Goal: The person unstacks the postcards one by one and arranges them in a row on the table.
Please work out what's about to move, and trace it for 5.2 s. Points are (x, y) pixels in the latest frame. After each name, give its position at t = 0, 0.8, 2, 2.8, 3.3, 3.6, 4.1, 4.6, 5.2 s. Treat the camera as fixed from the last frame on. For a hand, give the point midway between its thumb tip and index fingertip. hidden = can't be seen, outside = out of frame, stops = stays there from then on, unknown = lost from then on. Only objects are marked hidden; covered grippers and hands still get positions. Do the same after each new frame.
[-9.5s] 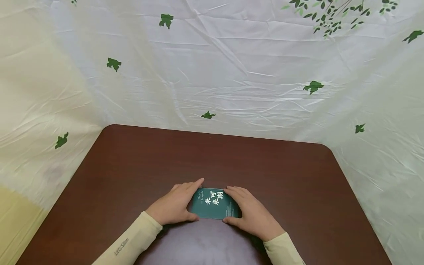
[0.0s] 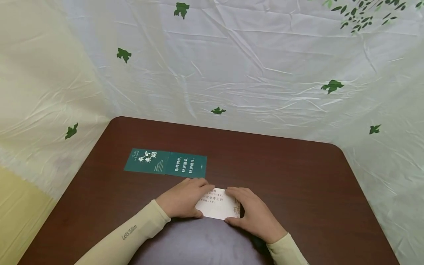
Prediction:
white postcard with red text: (219, 204) (224, 185) (226, 170) (227, 170) (235, 173) stops
left hand: (216, 199) (223, 181) (224, 167) (224, 167) (224, 179) (219, 200) stops
right hand: (232, 203) (237, 185) (238, 171) (238, 171) (241, 182) (237, 204) (236, 210) stops

